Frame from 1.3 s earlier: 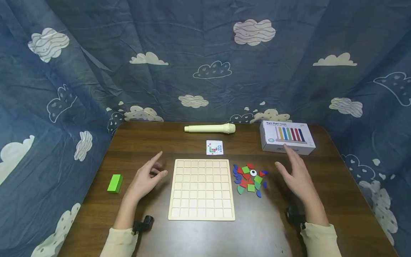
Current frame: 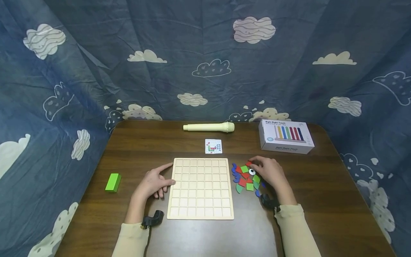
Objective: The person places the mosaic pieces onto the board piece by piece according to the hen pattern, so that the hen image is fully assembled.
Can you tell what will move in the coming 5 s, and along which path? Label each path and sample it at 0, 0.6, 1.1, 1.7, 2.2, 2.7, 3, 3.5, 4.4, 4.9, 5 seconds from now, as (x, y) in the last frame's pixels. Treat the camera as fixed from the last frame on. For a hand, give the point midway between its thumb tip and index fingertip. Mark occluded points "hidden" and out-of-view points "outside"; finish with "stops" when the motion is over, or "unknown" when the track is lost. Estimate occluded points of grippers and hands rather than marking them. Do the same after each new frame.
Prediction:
red quarter-circle tile: (249, 163) (250, 163) (250, 161) (247, 160) (247, 160) (247, 159) (239, 156) (198, 160) (187, 170) stops
right hand: (255, 163) (256, 163) (255, 160) (253, 159) (254, 157) (255, 159) (247, 157) (206, 160) (194, 169) stops

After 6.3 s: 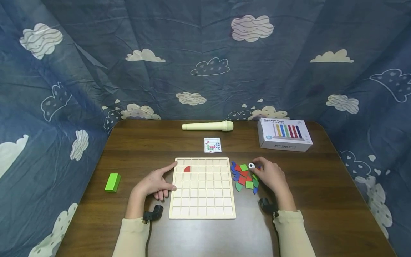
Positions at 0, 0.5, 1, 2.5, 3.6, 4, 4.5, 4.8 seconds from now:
white round eye tile: (251, 166) (250, 163) (219, 159) (186, 176) stops
right hand: (257, 165) (257, 164) (227, 160) (193, 174) (248, 161) (254, 175) stops

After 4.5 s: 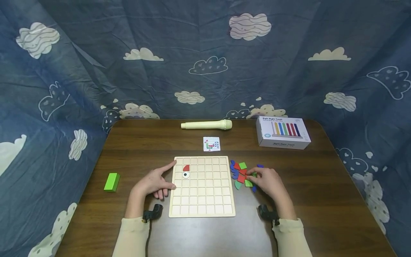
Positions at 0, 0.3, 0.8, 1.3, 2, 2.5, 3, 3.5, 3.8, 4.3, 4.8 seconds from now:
red triangle tile: (248, 176) (248, 175) (247, 173) (218, 167) (178, 175) stops
right hand: (252, 175) (252, 173) (254, 172) (225, 167) (185, 175) (185, 174) (185, 174) (184, 173) (195, 162) (248, 157) (250, 164)

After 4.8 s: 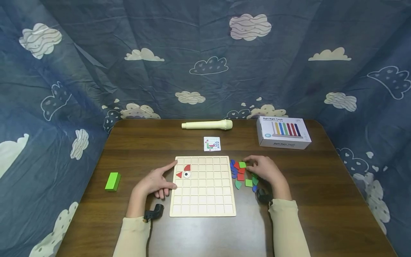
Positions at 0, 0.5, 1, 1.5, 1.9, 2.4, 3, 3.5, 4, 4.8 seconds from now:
green square tile: (242, 164) (238, 158) (189, 180) stops
green square tile: (249, 183) (249, 183) (249, 183) (249, 183) (249, 183) (249, 183) (249, 182) (214, 181) (187, 190) (187, 191)
right hand: (250, 164) (245, 159) (198, 179) (196, 181) (195, 181) (247, 177) (255, 182) (221, 182) (194, 189) (194, 189)

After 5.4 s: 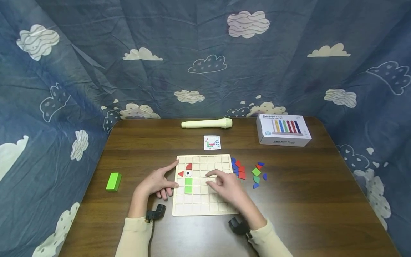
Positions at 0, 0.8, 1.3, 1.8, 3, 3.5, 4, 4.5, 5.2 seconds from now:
green quarter-circle tile: (256, 179) (256, 179) (259, 177) (262, 177) (188, 197) stops
right hand: (213, 179) (263, 179) (266, 176) (268, 177) (195, 196) (195, 196) (194, 196) (194, 196) (245, 169)

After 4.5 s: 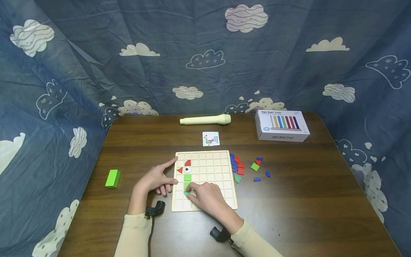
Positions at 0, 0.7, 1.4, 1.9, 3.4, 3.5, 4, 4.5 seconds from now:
green square tile: (255, 166) (254, 166) (254, 166) (252, 162) (195, 194) stops
right hand: (193, 192) (244, 165) (263, 168) (261, 164) (204, 193) (202, 192) (201, 193) (237, 161)

